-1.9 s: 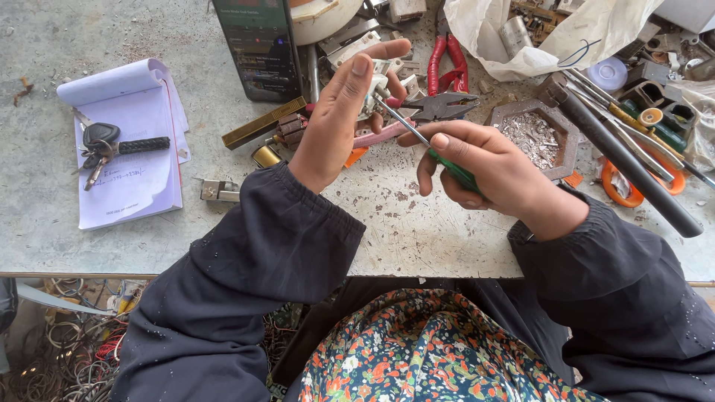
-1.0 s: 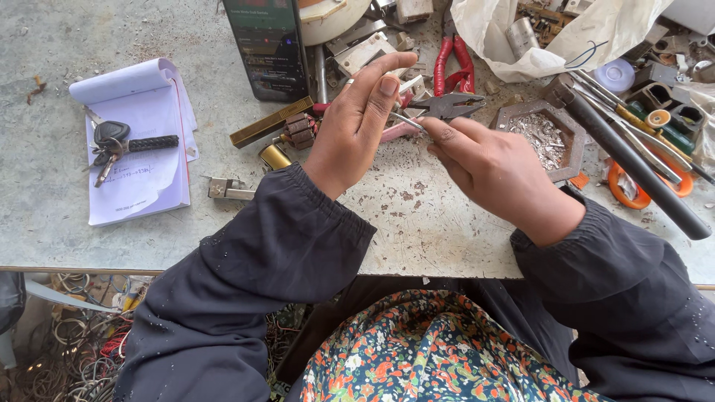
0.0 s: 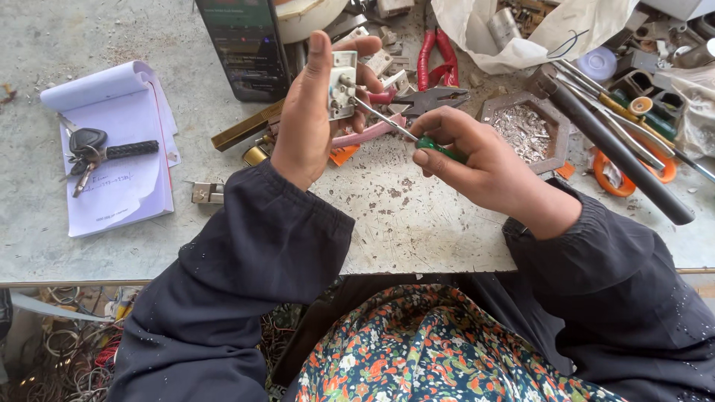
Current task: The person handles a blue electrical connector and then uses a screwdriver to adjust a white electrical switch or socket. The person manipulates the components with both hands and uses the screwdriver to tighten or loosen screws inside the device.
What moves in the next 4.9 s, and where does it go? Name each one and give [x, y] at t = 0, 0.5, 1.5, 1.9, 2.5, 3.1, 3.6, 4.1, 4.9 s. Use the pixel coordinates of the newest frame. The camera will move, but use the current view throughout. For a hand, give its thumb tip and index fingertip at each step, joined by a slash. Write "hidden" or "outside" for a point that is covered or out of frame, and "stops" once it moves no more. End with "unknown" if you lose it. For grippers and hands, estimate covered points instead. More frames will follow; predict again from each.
white electrical switch: [342, 85] [352, 88] [364, 109] [347, 99] [337, 90] [335, 77] [362, 86] [364, 92] [367, 91]
small green-handled screwdriver: [418, 141] [412, 142] [389, 133] [418, 136] [511, 87] [502, 103] stops
left hand: [313, 39]/[374, 49] [327, 53]/[384, 60] [360, 68]/[387, 76] [317, 52]/[383, 63] [354, 70]/[362, 43] [361, 67]/[363, 41] [386, 87]/[400, 70] [389, 93]/[401, 78] [397, 94]/[403, 79]
right hand: [416, 156]/[411, 131] [412, 159]/[392, 126] [427, 161]/[394, 122] [419, 151]/[410, 117] [517, 102]/[521, 82] [562, 69]/[566, 60] outside [640, 84]/[637, 73] outside

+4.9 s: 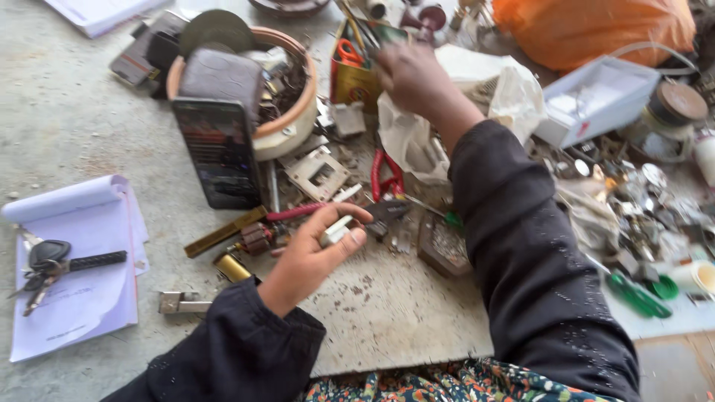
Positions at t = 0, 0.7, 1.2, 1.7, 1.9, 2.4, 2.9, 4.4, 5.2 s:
white electrical switch: [337, 231] [328, 232] [335, 228] [342, 234] [341, 234] [344, 236] [332, 234] [381, 335] [368, 322]
white plastic bag of parts: [458, 106] [458, 106] [458, 106] [458, 106] [458, 106] [458, 106] [451, 124] [485, 106] [485, 106]
left hand: [363, 235]/[368, 220] [352, 238]/[360, 222] [357, 233]/[364, 218] [365, 236]/[372, 223] [363, 235]/[370, 222] [367, 238]/[372, 224] [355, 237]/[362, 221] [396, 354]/[401, 331] [382, 342]/[388, 318]
right hand: [376, 70]/[374, 54] [396, 52]/[387, 48] [478, 86]/[469, 67] [583, 243]/[583, 236] [566, 239]/[583, 236] [568, 241]/[583, 228] [416, 172]/[460, 95] [356, 207]/[340, 181] [378, 74]/[393, 73]

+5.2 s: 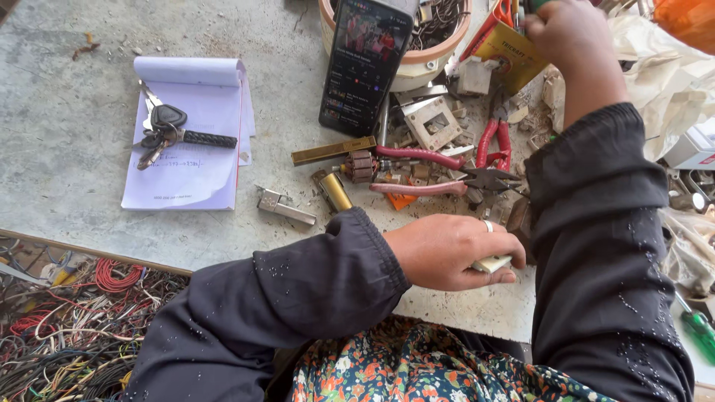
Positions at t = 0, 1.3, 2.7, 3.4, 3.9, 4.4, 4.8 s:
white electrical switch: [493, 264] [488, 249] [488, 247] [489, 248] [492, 240] [498, 230] [484, 196]
long green-handled screwdriver: [690, 316] [690, 316] [690, 316] [690, 316] [690, 316] [703, 318] [713, 319]
left hand: [510, 285]/[514, 266] [512, 264]/[516, 251] [515, 264]/[517, 250] [514, 265]/[517, 250] [515, 257]/[516, 240] [528, 247]/[531, 231] [515, 202]/[516, 196]
right hand: [526, 23]/[539, 27] [529, 17]/[532, 3] [535, 24]/[520, 11] [556, 13]/outside outside unknown

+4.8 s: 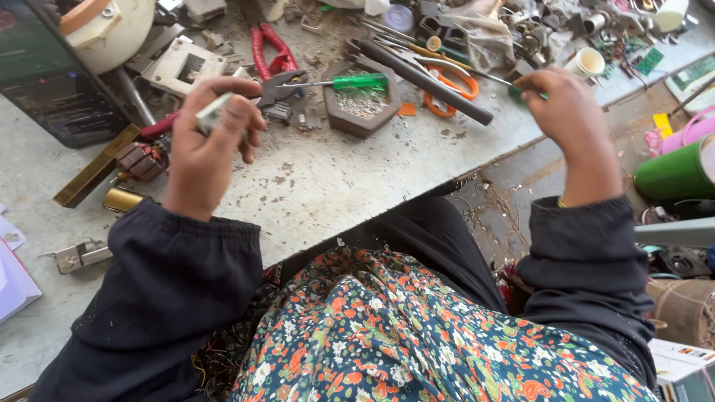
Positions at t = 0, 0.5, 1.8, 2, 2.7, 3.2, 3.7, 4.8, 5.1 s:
white electrical switch: [216, 112] [198, 109] [195, 113] [206, 119] [178, 111] [143, 94] [175, 97] hidden hidden
round cream container with orange rim: [106, 25] [106, 25] [106, 25] [106, 25] [106, 25] [106, 25] [106, 25] outside outside
black smartphone: [50, 78] [50, 78] [50, 78] [50, 78] [50, 78] [50, 78] [50, 78] outside outside
long green-handled screwdriver: [516, 89] [513, 102] [521, 119] stops
dark-handled hammer: [422, 82] [422, 82] [414, 92] [413, 93] [398, 93] stops
left hand: [239, 99]/[254, 91] [148, 61]/[217, 71] [166, 74]/[201, 88] [180, 87]/[209, 104] [149, 70]/[186, 80] [142, 61]/[187, 74] [189, 87]/[209, 87] [81, 78]/outside [62, 72]/outside
right hand: [525, 93]/[520, 85] [512, 109]/[516, 103] [438, 125]/[430, 101] [437, 131]/[431, 105] [343, 4]/outside outside outside [144, 65]/outside [126, 63]/outside

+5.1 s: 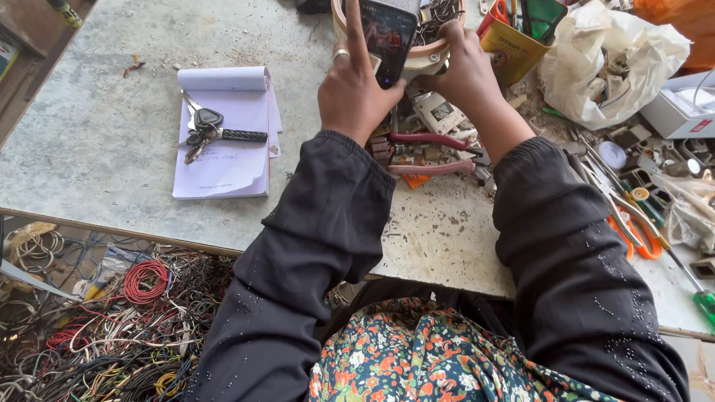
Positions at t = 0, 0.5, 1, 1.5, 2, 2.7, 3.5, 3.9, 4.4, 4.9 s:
white electrical switch: hidden hidden hidden [366, 63] [379, 60] [404, 52] [454, 105] [486, 150] [494, 248] [507, 342]
small green-handled screwdriver: [548, 180] [548, 180] [548, 180] [548, 180] [548, 180] [548, 180] [548, 180] [554, 181] [523, 268] [538, 354]
round cream container with orange rim: [419, 28] [422, 17] [422, 18] [415, 32] [436, 57] [436, 57] [436, 57] [436, 57] [436, 57] hidden
black smartphone: [385, 39] [342, 22] [360, 20] [375, 39] [349, 78] stops
left hand: [401, 78]/[345, 4] [360, 31]/outside [382, 52]/outside [394, 81]/outside [368, 68]/[303, 8] [432, 40]/[425, 37] [489, 104]/[481, 96] [509, 171]/[510, 140] [518, 276]/[528, 259] [537, 370]/[529, 350]
right hand: [419, 86]/[444, 33] [448, 46]/[469, 3] unknown

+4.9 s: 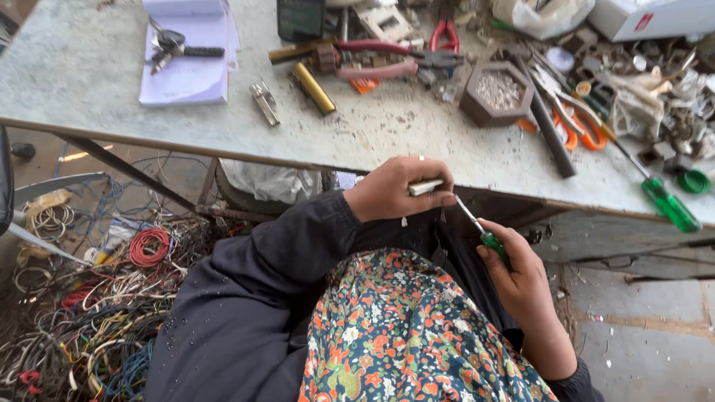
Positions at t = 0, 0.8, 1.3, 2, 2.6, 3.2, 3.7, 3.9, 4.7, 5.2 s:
white electrical switch: [426, 186] [264, 105] [406, 168] [431, 202] [425, 200] [418, 201] [418, 206] [417, 207] [421, 207] [423, 208]
small green-handled screwdriver: [486, 236] [481, 245] [465, 257] [458, 248] [448, 246] [434, 227] [456, 244] [451, 238] [465, 233] [461, 230]
left hand: [452, 206]/[446, 192] [278, 114]/[265, 103] [393, 133]/[422, 162] [439, 169]/[442, 203] [446, 194]/[429, 210] [435, 189]/[424, 207] [423, 173]/[428, 205] [424, 177]/[425, 205] [426, 179]/[431, 199] [431, 185]/[433, 201]
right hand: [481, 248]/[481, 222] [479, 254]/[480, 233] [463, 270]/[456, 240] [452, 257]/[444, 228] [446, 257]/[431, 236] [449, 258]/[436, 221] [455, 254]/[445, 234] [452, 255]/[445, 232] [463, 250]/[457, 224] [459, 248]/[462, 225]

